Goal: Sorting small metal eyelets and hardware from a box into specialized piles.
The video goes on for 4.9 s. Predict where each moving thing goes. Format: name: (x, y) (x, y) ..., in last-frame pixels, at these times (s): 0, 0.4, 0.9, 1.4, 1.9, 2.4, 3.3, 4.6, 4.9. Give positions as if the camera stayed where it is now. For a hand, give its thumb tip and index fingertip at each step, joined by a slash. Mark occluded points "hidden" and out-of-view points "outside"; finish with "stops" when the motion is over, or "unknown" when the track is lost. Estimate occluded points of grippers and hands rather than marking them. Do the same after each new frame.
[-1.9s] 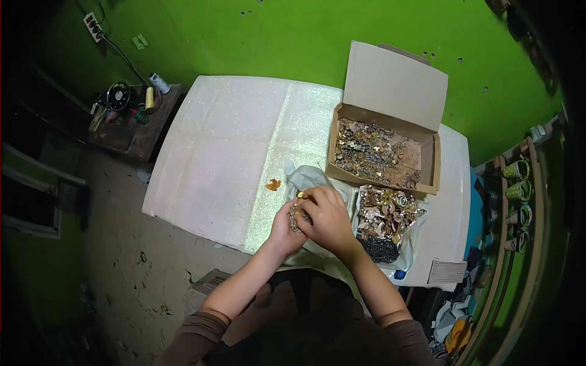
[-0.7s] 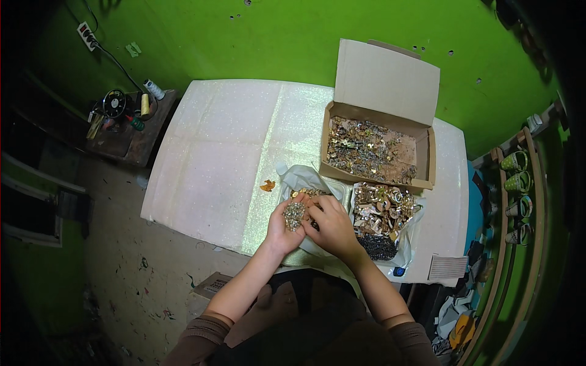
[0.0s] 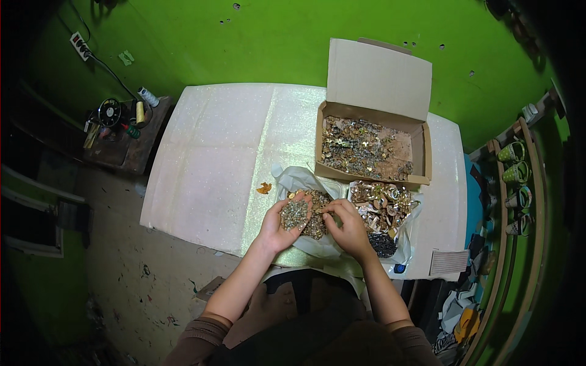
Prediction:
left hand: (288, 200)/(302, 193) (289, 200)/(306, 192) (291, 203)/(307, 198) (292, 203)/(306, 197) (295, 207)/(309, 197) (295, 207)/(309, 202) (298, 217)/(305, 199) (288, 200)/(307, 194) (287, 201)/(308, 195)

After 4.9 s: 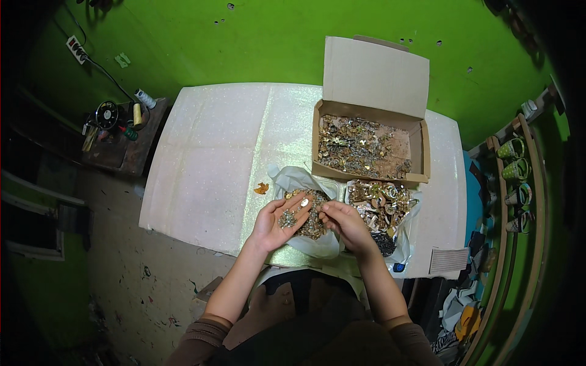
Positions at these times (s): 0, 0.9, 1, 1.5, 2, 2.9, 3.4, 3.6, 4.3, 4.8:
left hand: (284, 201)/(305, 194) (286, 198)/(305, 193) (286, 198)/(305, 193) (281, 197)/(300, 193) (276, 191)/(294, 185) (284, 192)/(312, 186) (303, 211)/(305, 199) (320, 214)/(318, 199) (342, 148)/(341, 141) (316, 118)/(331, 120)
right hand: (326, 206)/(321, 209) (300, 226)/(304, 217) (299, 225)/(302, 217) (318, 208)/(320, 203) (324, 206)/(326, 198) (348, 221)/(345, 212) (341, 235)/(340, 228) (338, 237)/(338, 220) (389, 161)/(386, 151) (359, 148)/(354, 141)

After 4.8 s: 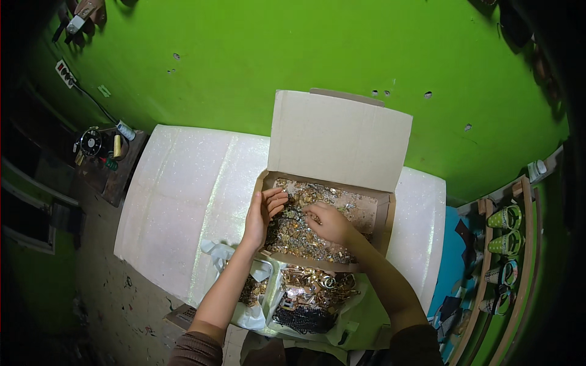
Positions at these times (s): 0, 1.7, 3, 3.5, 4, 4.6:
handful of gold metal hardware: hidden hidden (282, 206) (288, 219) (277, 218) (277, 219)
right hand: (309, 221)/(306, 211) (277, 224)/(280, 202) (286, 215)/(281, 201) (294, 216)/(286, 206) (305, 224)/(297, 196) (313, 225)/(304, 209)

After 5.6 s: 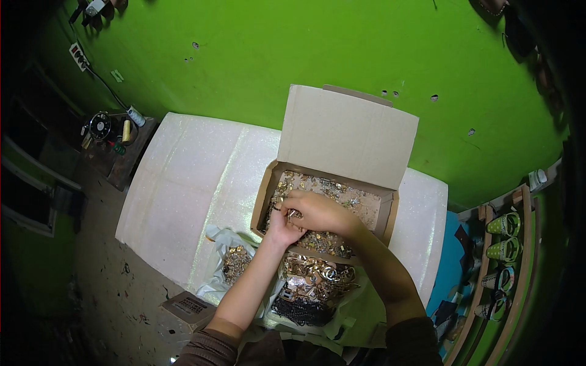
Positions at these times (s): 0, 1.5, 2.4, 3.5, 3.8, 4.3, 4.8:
handful of gold metal hardware: (287, 210) (248, 247) (241, 268) (253, 271) (231, 271) (230, 268) (247, 268)
short black beaded strip: hidden (278, 253) (263, 290) (281, 311) hidden hidden hidden
left hand: (285, 197)/(299, 197) (239, 232)/(242, 227) (237, 255)/(239, 254) (249, 259)/(253, 259) (227, 258)/(229, 256) (225, 254)/(226, 252) (243, 252)/(246, 254)
right hand: (294, 219)/(285, 211) (283, 266)/(289, 245) (274, 290)/(273, 281) (290, 314)/(287, 307) (316, 312)/(314, 305) (272, 274)/(275, 269) (342, 272)/(339, 271)

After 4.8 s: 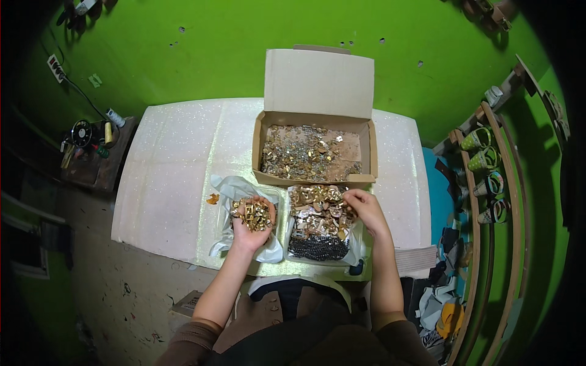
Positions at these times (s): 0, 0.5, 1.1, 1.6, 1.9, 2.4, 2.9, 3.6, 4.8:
handful of gold metal hardware: (255, 215) (275, 211) (270, 216) (254, 219) (254, 219) (255, 216) (241, 215) (251, 219) (258, 217)
left hand: (248, 200)/(251, 199) (269, 198)/(274, 194) (264, 201)/(269, 198) (248, 205)/(253, 203) (247, 207)/(251, 203) (249, 204)/(252, 201) (236, 202)/(238, 198) (247, 204)/(254, 200) (250, 203)/(256, 200)
right hand: (344, 195)/(341, 196) (339, 205)/(337, 206) (320, 220)/(321, 219) (269, 227)/(272, 221) (269, 219)/(271, 214) (325, 216)/(328, 214) (321, 223)/(322, 221) (260, 221)/(260, 215) (305, 210)/(306, 208)

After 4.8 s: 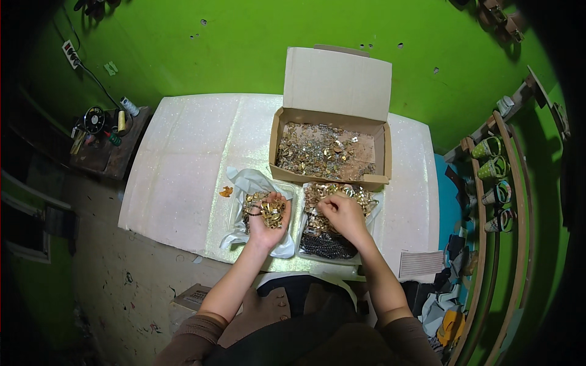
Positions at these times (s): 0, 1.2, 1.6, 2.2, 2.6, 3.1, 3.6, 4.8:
right hand: (320, 208)/(321, 205) (295, 208)/(298, 204) (268, 224)/(272, 219) (278, 215)/(280, 213) (294, 215)/(296, 214) (334, 226)/(332, 228) (327, 223)/(328, 221) (284, 211)/(280, 204)

